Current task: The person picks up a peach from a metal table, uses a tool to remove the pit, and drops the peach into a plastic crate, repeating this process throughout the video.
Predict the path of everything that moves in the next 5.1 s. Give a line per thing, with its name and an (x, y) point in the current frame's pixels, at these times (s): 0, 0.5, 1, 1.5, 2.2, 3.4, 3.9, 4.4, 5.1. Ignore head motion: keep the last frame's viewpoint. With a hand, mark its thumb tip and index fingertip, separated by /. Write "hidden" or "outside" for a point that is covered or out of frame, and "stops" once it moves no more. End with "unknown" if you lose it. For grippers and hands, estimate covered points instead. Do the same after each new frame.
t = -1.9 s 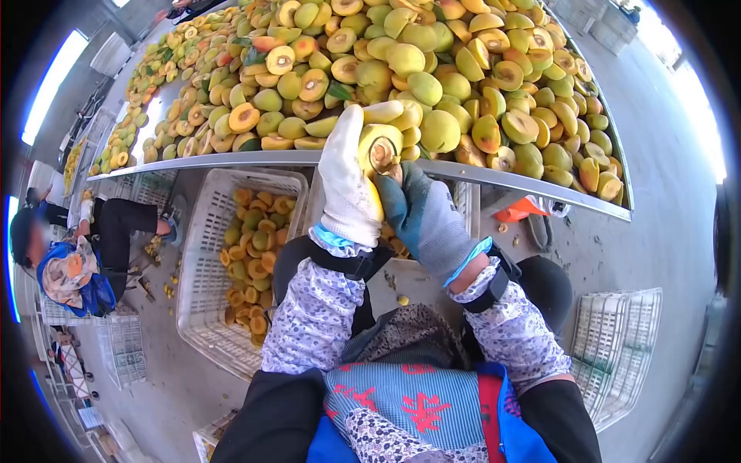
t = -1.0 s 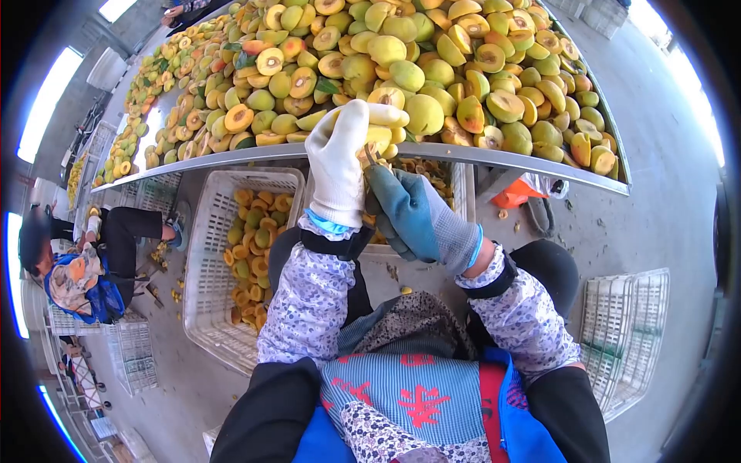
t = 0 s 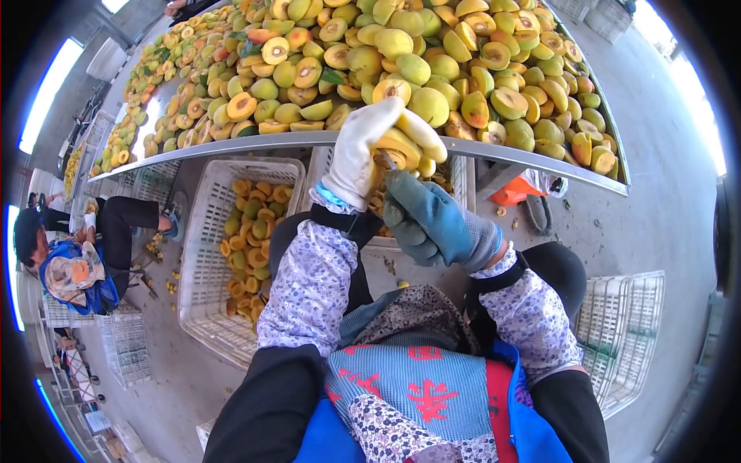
metal loop pitting tool: (389, 167) (410, 165) (414, 138) (423, 117) (392, 139) (385, 149) (384, 170) (384, 159) (405, 177)
yellow-green peach half: (395, 152) (186, 160) hidden hidden hidden hidden hidden hidden hidden
yellow-green peach half: (316, 110) (316, 110) (321, 91) (377, 114) (381, 131) (377, 143) (386, 153) (386, 150) (207, 137)
left hand: (390, 99)/(421, 135) (200, 143)/(194, 151) (320, 77)/(327, 68) (358, 87)/(393, 80) (366, 93)/(385, 76) (350, 88)/(393, 90) (381, 98)/(415, 120) (372, 93)/(420, 114) (226, 119)/(225, 123)
right hand: (393, 177)/(393, 224) (402, 177)/(414, 183) (400, 148)/(399, 159) (416, 127)/(409, 139) (386, 152)/(381, 157) (387, 159)/(385, 205) (382, 170)/(390, 221) (393, 167)/(390, 223) (400, 190)/(414, 192)

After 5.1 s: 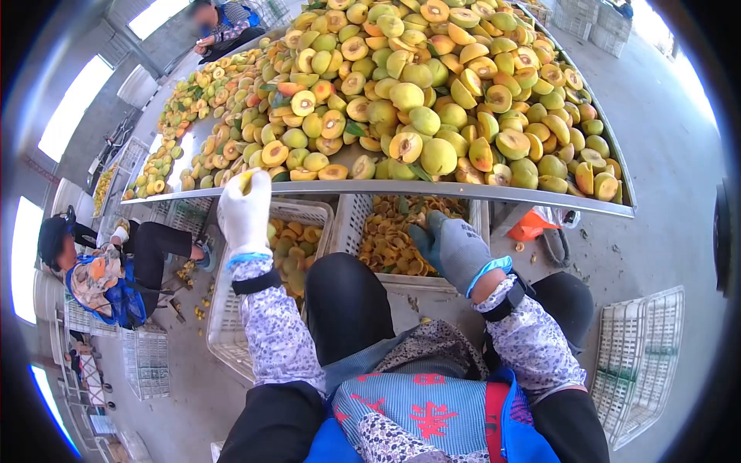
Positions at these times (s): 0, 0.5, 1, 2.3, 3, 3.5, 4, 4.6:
metal loop pitting tool: (419, 220) (408, 221) (410, 173) (391, 205) (386, 211) (428, 211) (405, 214) (395, 185)
yellow-green peach half: hidden hidden (395, 160) (386, 193) (389, 196) (306, 173) hidden hidden
left hand: (263, 168)/(261, 170) (329, 156)/(313, 143) (362, 135)/(400, 129) (362, 147)/(402, 142) (361, 152)/(399, 151) (267, 145)/(293, 126) (307, 164)/(292, 168) (333, 131)/(335, 125)
right hand: (415, 232)/(428, 234) (407, 234)/(419, 235) (404, 190)/(404, 193) (388, 211)/(384, 244) (391, 215)/(395, 255) (423, 222)/(430, 230) (401, 227)/(415, 225) (390, 196)/(397, 199)

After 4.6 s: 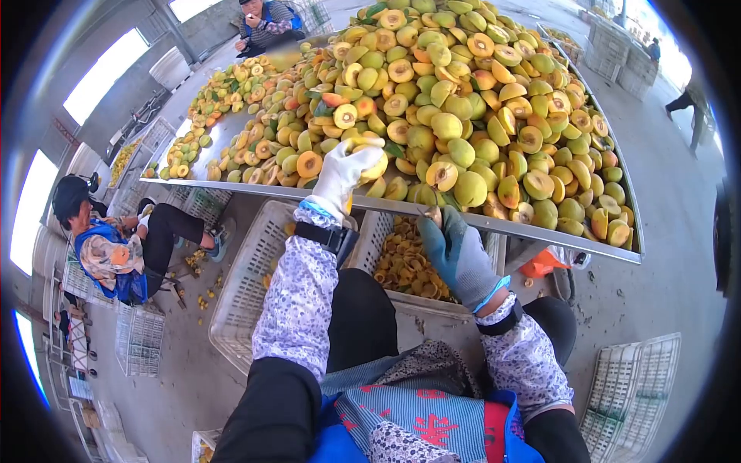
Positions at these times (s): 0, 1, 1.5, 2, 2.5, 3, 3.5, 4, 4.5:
metal loop pitting tool: (432, 212) (413, 202) (410, 207) (413, 220) (404, 237) (443, 244) (425, 242) (441, 198) (419, 213)
yellow-green peach half: (369, 163) (398, 187) (400, 194) (408, 201) (406, 228) (315, 200) hidden hidden hidden
yellow-green peach half: hidden (358, 178) (358, 178) (358, 178) (358, 178) (358, 178) (385, 180) (430, 183) (407, 201)
left hand: (378, 150)/(378, 144) (372, 164)/(401, 155) (374, 166)/(400, 165) (400, 164)/(421, 182) (422, 184)/(448, 205) (285, 169)/(309, 160) (377, 177)/(357, 161) (418, 163)/(434, 152) (382, 163)/(416, 172)
right hand: (426, 222)/(431, 225) (410, 217)/(414, 215) (405, 218)/(402, 220) (406, 230)/(402, 250) (412, 241)/(418, 282) (440, 257)/(453, 257) (422, 254)/(435, 254) (431, 212)/(430, 212) (412, 221)/(411, 224)

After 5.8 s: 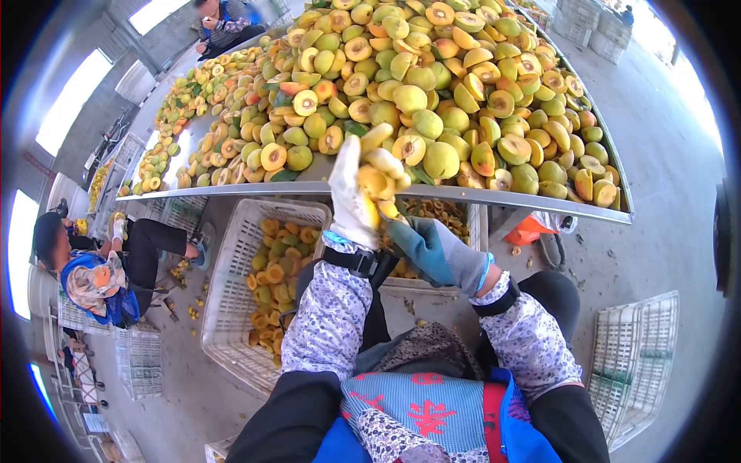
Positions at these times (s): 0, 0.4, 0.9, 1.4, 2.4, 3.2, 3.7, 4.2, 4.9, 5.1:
metal loop pitting tool: (386, 216) (406, 221) (404, 224) (398, 228) (420, 169) (403, 200) (397, 207) (393, 208) (390, 218) (391, 211)
yellow-green peach half: (375, 184) (249, 178) hidden hidden hidden hidden hidden hidden hidden hidden
yellow-green peach half: (331, 140) (331, 140) hidden hidden (377, 162) (391, 189) (385, 194) (386, 192) (390, 210) (395, 202)
left hand: (342, 141)/(380, 133) (261, 173)/(256, 171) (319, 146)/(317, 140) (342, 151)/(334, 140) (354, 139)/(394, 131) (387, 154)/(420, 166) (365, 148)/(406, 150) (360, 153)/(397, 159) (394, 160)/(428, 169) (387, 150)/(425, 156)
right hand: (393, 227)/(402, 248) (408, 232)/(420, 235) (402, 239)/(417, 238) (400, 239)/(411, 234) (419, 183)/(410, 197) (396, 216)/(400, 215) (393, 216)/(386, 232) (385, 219)/(381, 229) (403, 225)/(404, 271) (399, 222)/(398, 267)

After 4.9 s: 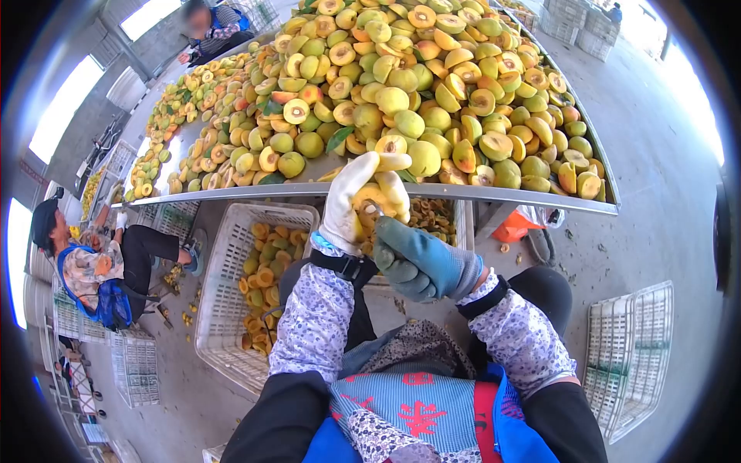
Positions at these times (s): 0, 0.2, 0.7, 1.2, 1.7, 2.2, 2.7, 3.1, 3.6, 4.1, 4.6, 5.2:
metal loop pitting tool: (372, 213) (372, 206) (378, 206) (399, 216) (382, 221) (384, 173) (376, 187) (378, 191) (384, 200) (374, 198) (370, 200) (386, 215)
yellow-green peach half: (372, 206) (376, 198) (382, 186) (227, 197) hidden hidden hidden hidden hidden hidden hidden hidden
yellow-green peach half: (291, 164) (291, 164) (291, 164) (291, 164) (288, 149) (363, 157) (368, 173) (367, 179) (375, 186) (374, 190) (370, 190) (237, 176)
left hand: (373, 157)/(407, 165) (366, 148)/(404, 153) (354, 139)/(385, 134) (216, 181)/(220, 175) (310, 163)/(290, 150) (338, 121)/(376, 128) (333, 151)/(372, 143) (333, 154)/(374, 147) (346, 146)/(388, 151) (359, 145)/(396, 153) (342, 143)/(380, 138) (250, 170)/(242, 172)
right hand: (383, 219)/(387, 264) (380, 217)/(381, 260) (383, 222)/(389, 252) (399, 226)/(410, 229) (381, 232)/(392, 231) (382, 190)/(384, 192) (372, 202)/(371, 199) (372, 205)/(372, 199) (381, 209)/(372, 224) (379, 209)/(382, 255) (378, 216)/(382, 259) (386, 228)/(396, 228)

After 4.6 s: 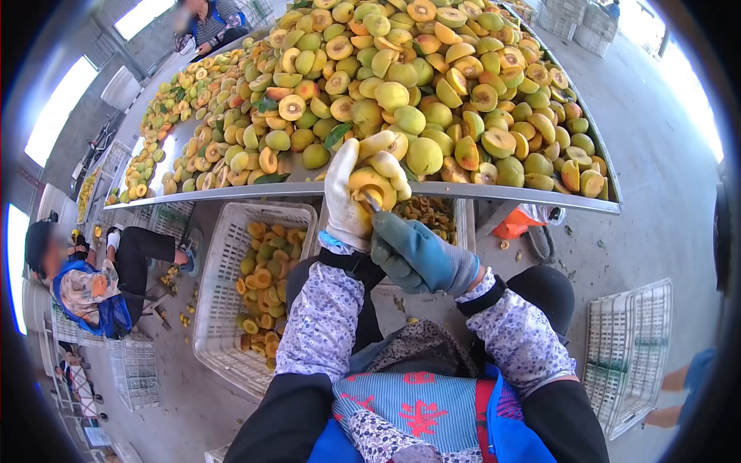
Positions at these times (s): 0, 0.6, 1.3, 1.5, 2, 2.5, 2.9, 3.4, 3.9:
metal loop pitting tool: (372, 203) (387, 216) (395, 182) (399, 171) (388, 185) (388, 190) (385, 202) (381, 206) (388, 216)
yellow-green peach half: (372, 191) (232, 177) hidden hidden hidden hidden hidden hidden hidden
yellow-green peach half: (315, 156) (315, 156) (342, 139) (381, 151) (377, 172) (384, 176) (380, 185) (386, 189) (396, 198)
left hand: (342, 142)/(382, 137) (245, 170)/(237, 172) (323, 110)/(353, 112) (352, 120)/(391, 123) (357, 135)/(393, 145) (370, 146)/(394, 148) (355, 139)/(389, 137) (379, 141)/(412, 156) (399, 150)/(427, 174)
right hand: (381, 219)/(385, 263) (388, 230)/(397, 230) (388, 197)/(391, 200) (392, 189)/(397, 192) (384, 203)/(388, 200) (383, 201)/(371, 227) (381, 207)/(374, 233) (389, 210)/(393, 259) (390, 216)/(400, 264)

